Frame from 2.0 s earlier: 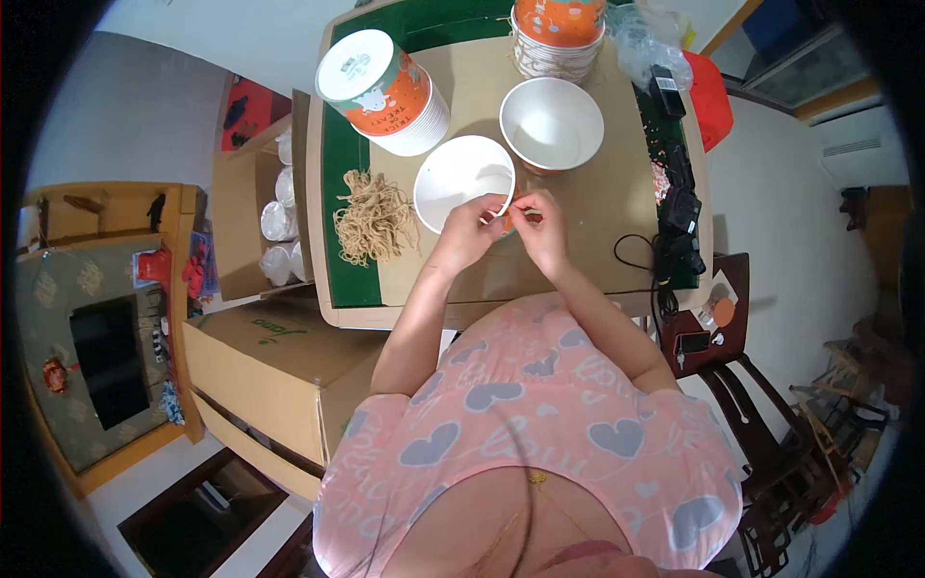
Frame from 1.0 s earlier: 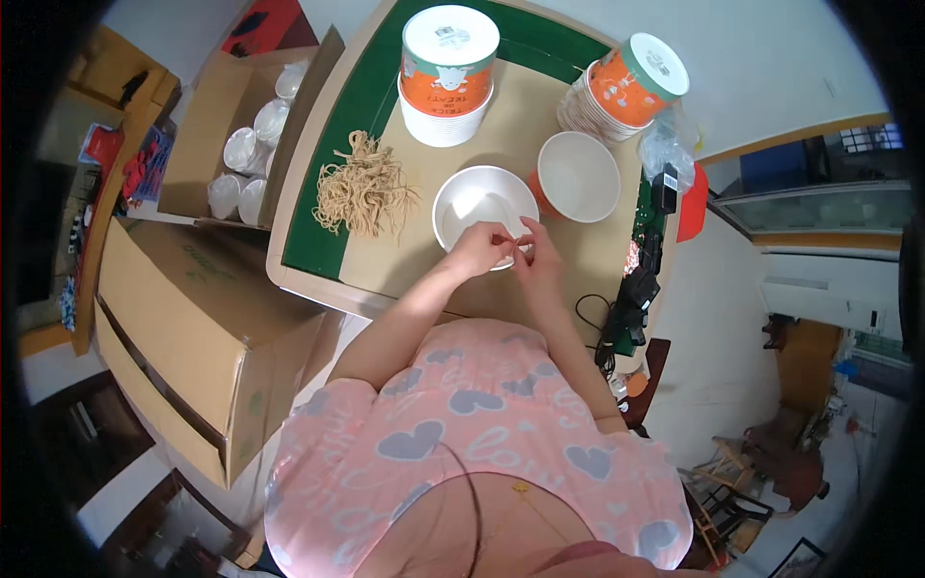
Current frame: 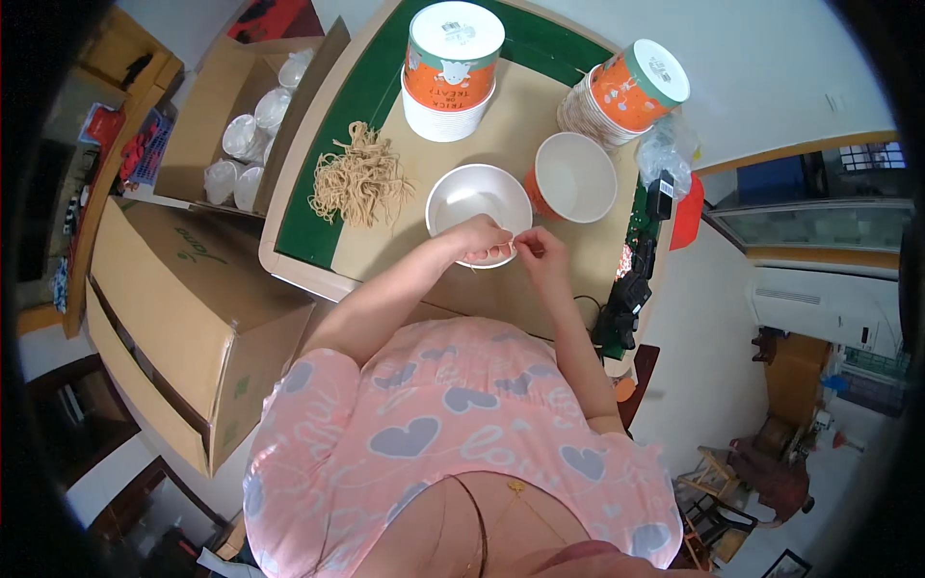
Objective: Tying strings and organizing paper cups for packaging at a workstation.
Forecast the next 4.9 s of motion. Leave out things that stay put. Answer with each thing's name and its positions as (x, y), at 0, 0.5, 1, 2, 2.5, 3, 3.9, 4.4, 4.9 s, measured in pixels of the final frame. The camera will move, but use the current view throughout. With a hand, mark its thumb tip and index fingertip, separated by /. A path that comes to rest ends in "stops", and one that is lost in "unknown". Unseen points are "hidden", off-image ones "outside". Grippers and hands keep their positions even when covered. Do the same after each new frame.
piece of tan twine: (510, 243) (510, 247) (500, 255) (499, 251) (501, 241) (499, 246) (491, 240) stops
left hand: (509, 238)/(504, 252) (508, 243)/(500, 244) (507, 260)/(508, 255) (503, 248)/(501, 246) (492, 239)/(491, 239) (497, 251)/(505, 242) (493, 242)/(492, 238) (490, 238)/(488, 239) (486, 237)/(485, 237)
right hand: (518, 244)/(518, 241) (512, 251)/(516, 247) (518, 248)/(515, 247) (512, 251)/(510, 250) (506, 250)/(510, 241) (506, 251)/(509, 247) (496, 248)/(504, 234) stops

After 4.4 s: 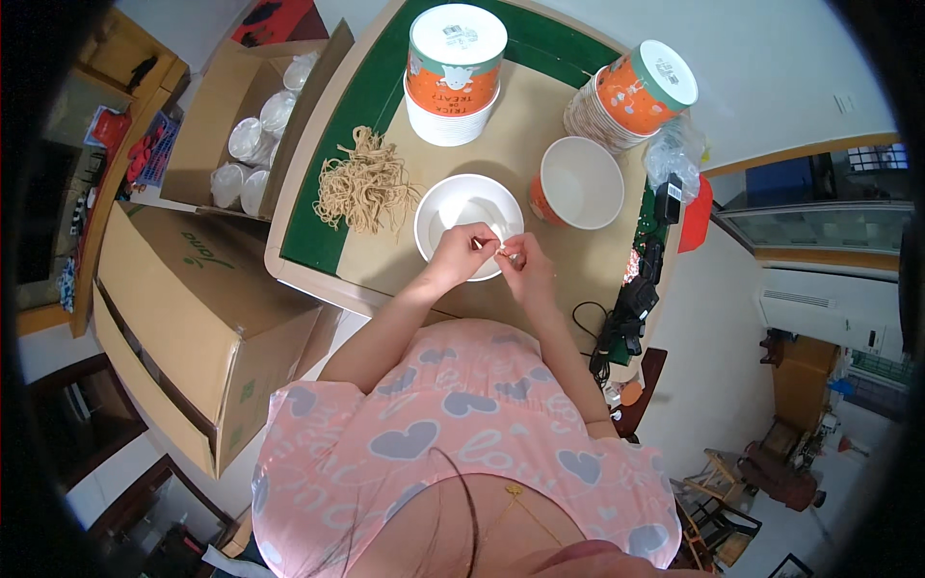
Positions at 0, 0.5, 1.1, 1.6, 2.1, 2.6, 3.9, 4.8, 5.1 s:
orange paper cup with white interior: (468, 225) (469, 225) (470, 226) (469, 231) (472, 223) (469, 226) (489, 207) stops
piece of tan twine: (497, 247) (498, 247) (494, 246) (496, 247) (500, 253) (497, 257) (460, 237) (458, 243) (457, 244)
left hand: (495, 245)/(494, 246) (491, 244)/(490, 243) (490, 240)/(485, 242) (491, 236)/(487, 235) (495, 254)/(490, 253) (483, 253)/(478, 253) (447, 244)/(464, 235) (521, 277)/(508, 294) (510, 277)/(502, 294)
right hand: (499, 257)/(510, 246) (500, 254)/(507, 250) (501, 254)/(505, 253) (501, 256)/(505, 254) (507, 261)/(512, 257) (516, 269)/(520, 268) (550, 257)/(541, 245) (512, 293)/(517, 273) (510, 291)/(513, 273)

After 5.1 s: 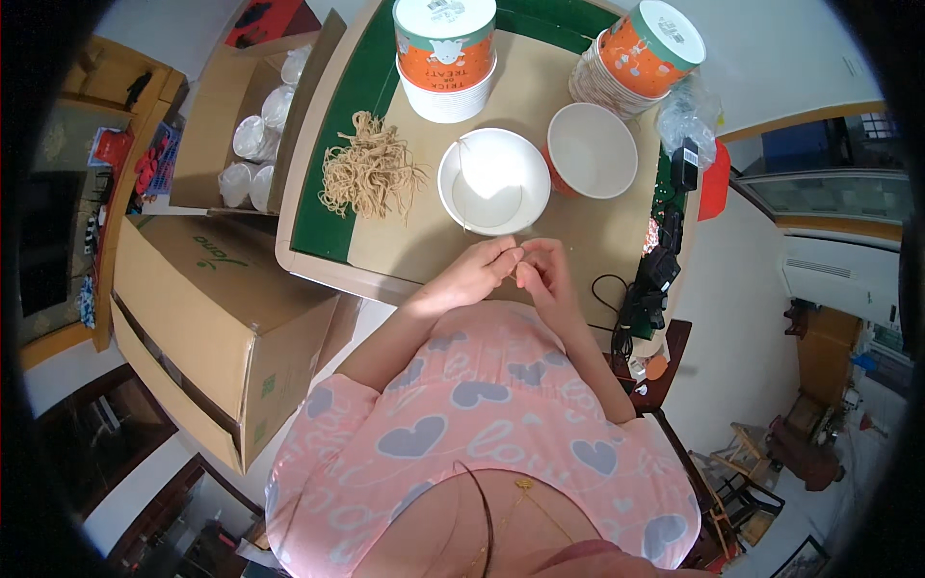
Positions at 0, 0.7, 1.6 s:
piece of tan twine: (464, 223) (471, 187) (476, 173)
left hand: (521, 253)/(514, 271) (520, 244)/(521, 233) (512, 222)/(528, 208)
right hand: (522, 268)/(524, 249) (531, 250)/(532, 250) (521, 222)/(523, 219)

